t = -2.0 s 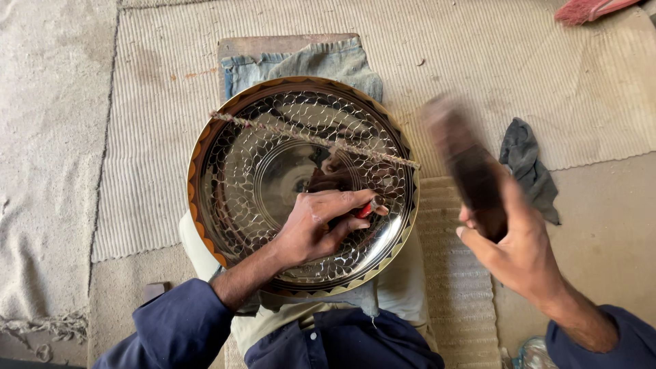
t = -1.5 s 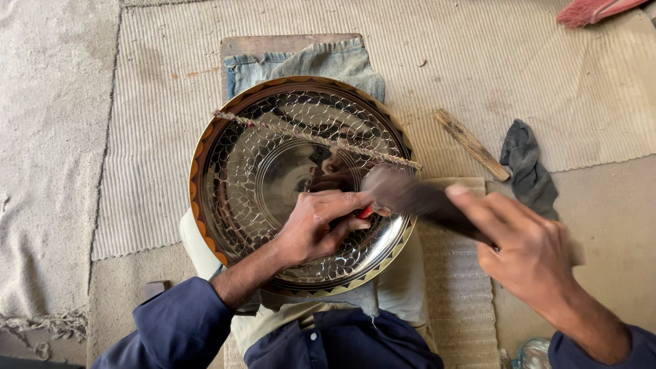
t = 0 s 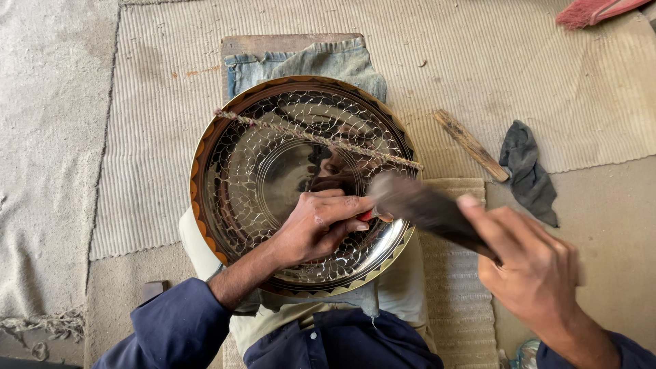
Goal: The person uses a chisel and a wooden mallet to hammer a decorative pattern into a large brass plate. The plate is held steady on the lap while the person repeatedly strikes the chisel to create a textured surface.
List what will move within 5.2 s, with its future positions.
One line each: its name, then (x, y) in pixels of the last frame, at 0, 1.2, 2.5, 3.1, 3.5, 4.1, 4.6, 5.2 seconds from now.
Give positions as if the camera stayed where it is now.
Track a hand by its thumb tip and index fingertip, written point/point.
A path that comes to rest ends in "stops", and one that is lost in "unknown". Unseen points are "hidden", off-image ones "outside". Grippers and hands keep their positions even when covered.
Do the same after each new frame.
dark wooden mallet: (456, 223) (480, 222) (469, 226) (473, 229) (469, 233) (505, 192) (502, 188) (467, 229)
small metal chisel with red grip: (367, 214) (380, 232) stops
left hand: (359, 228)/(377, 199) (377, 255)/(388, 211) (378, 254)/(391, 211) (380, 255)/(390, 214) (380, 257)/(392, 220) (378, 253)/(388, 212) stops
right hand: (488, 243)/(470, 200) (462, 268)/(485, 228) (481, 257)/(468, 201) (488, 250)/(467, 201) (478, 251)/(451, 203) (481, 233)/(512, 155) (485, 232)/(511, 157) (475, 243)/(475, 185)

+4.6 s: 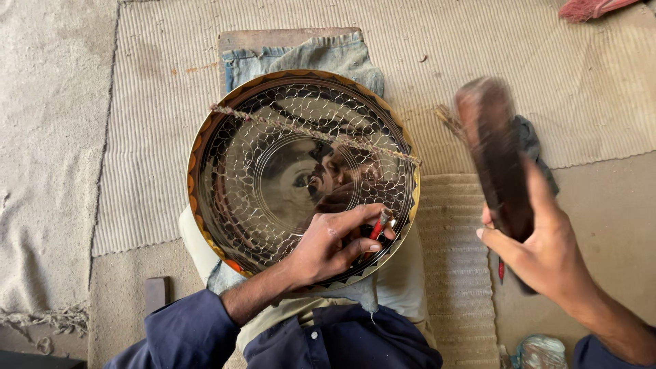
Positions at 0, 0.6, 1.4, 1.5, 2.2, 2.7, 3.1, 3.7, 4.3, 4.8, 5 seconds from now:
dark wooden mallet: (500, 182) (465, 224) (471, 216) (511, 182) (465, 219) (465, 211) (471, 210) (469, 213) (501, 179) (530, 171) (470, 209)
right hand: (483, 227)/(509, 151) (473, 238)/(472, 180) (480, 239)/(477, 187) (492, 224)/(524, 155) (491, 239)/(453, 192) (478, 236)/(467, 179) (490, 237)/(459, 191) (479, 239)/(479, 184) (489, 225)/(496, 205) (488, 224)/(530, 142) (483, 227)/(466, 179)

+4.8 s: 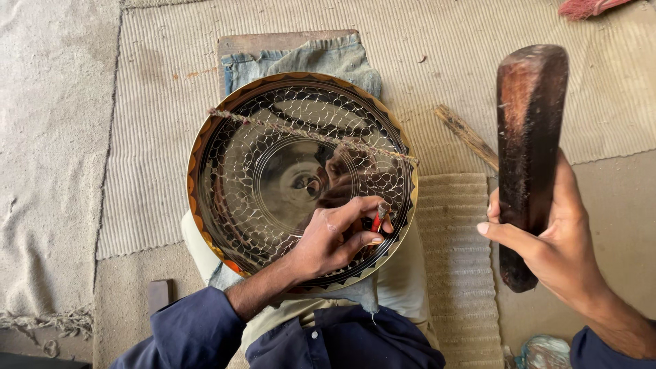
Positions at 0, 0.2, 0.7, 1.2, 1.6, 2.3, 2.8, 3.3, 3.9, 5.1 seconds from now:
dark wooden mallet: (528, 169) (470, 208) (463, 199) (472, 179) (468, 205) (467, 189) (463, 189) (464, 216) (451, 212) (463, 222)
small metal chisel with red grip: (378, 221) (377, 222) (375, 220) (376, 221) (375, 222) (376, 222) (376, 221) (376, 222) (363, 206) (375, 221)
left hand: (379, 239)/(382, 200) (379, 240)/(383, 202) (376, 236)/(381, 199) (378, 240)/(380, 200) (375, 240)/(381, 201) (379, 240)/(383, 202) (375, 239)/(382, 200) (377, 241)/(381, 204) (369, 225)/(370, 191) (376, 237)/(384, 208)
right hand: (486, 223)/(528, 140) (483, 226)/(465, 178) (481, 236)/(473, 170) (486, 230)/(488, 158) (484, 226)/(468, 171) (480, 231)/(481, 161) (472, 230)/(475, 161) (480, 234)/(444, 182) (466, 244)/(459, 183) (480, 234)/(455, 194)

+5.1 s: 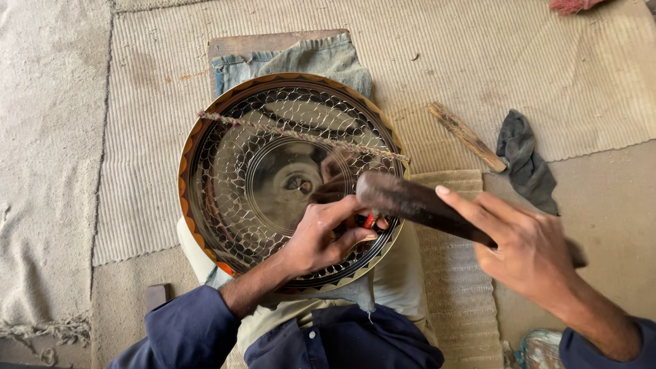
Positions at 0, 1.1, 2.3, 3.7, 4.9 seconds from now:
dark wooden mallet: (459, 218) (447, 173) (467, 199) (448, 197) (449, 191)
small metal chisel with red grip: (370, 219) (361, 210) (359, 211) (365, 207) (366, 210)
left hand: (372, 236)/(379, 207) (365, 229)/(364, 195) (364, 227)/(367, 199) (366, 225)/(367, 189) (366, 224)/(372, 191)
right hand: (477, 230)/(450, 191) (472, 200)/(459, 140) (485, 210)/(428, 171) (467, 218)/(466, 169) (461, 224)/(470, 167)

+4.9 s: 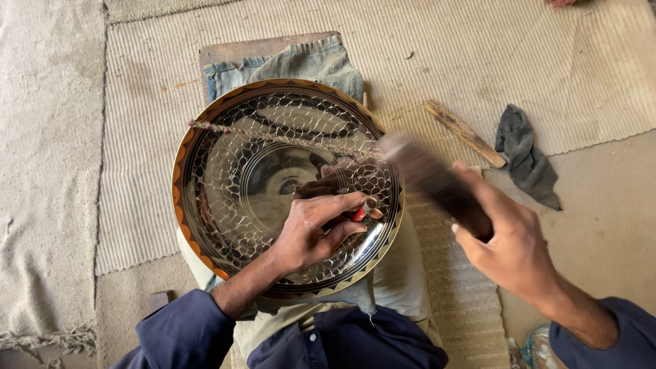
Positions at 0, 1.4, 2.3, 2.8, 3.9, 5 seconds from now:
dark wooden mallet: (445, 191) (460, 183) (485, 174) (478, 217) (481, 248) (508, 145)
small metal chisel with red grip: (361, 213) (362, 213) (364, 215) (361, 218) (336, 187) (353, 206)
left hand: (361, 227)/(366, 194) (361, 231)/(367, 197) (360, 231)/(369, 199) (360, 230)/(371, 206) (346, 204)/(343, 167) (356, 224)/(360, 191)
right hand: (458, 224)/(464, 167) (467, 220)/(474, 163) (472, 228)/(485, 162) (502, 224)/(457, 185) (423, 251)/(458, 238) (476, 214)/(527, 140)

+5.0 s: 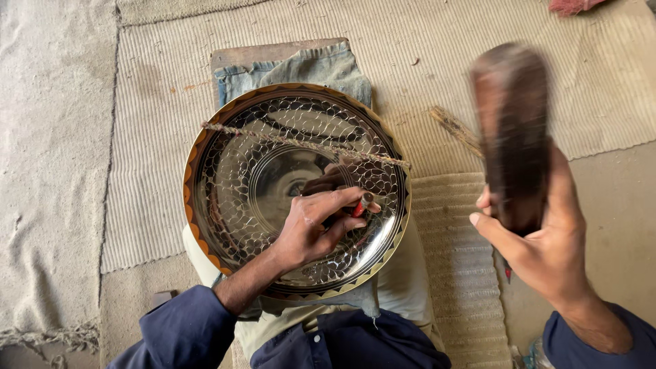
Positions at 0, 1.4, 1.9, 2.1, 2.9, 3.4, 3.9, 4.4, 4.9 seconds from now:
dark wooden mallet: (515, 149) (456, 179) (449, 178) (456, 173) (444, 167) (425, 130) (417, 155) (453, 183) (430, 159)
small metal chisel with red grip: (360, 207) (337, 187) (341, 196) (342, 197) (343, 193) (345, 192) (348, 197) stops
left hand: (363, 225)/(367, 193) (348, 204)/(342, 176) (351, 206)/(338, 178) (350, 204)/(340, 181) (352, 204)/(346, 177) (352, 205)/(347, 179) (355, 208)/(352, 181) stops
right hand: (482, 216)/(533, 144) (455, 220)/(475, 155) (455, 191)/(432, 146) (446, 177)/(428, 140) (445, 171)/(419, 130) (447, 173)/(438, 103) (447, 184)/(434, 125) (474, 195)/(421, 151) (478, 193)/(427, 154)

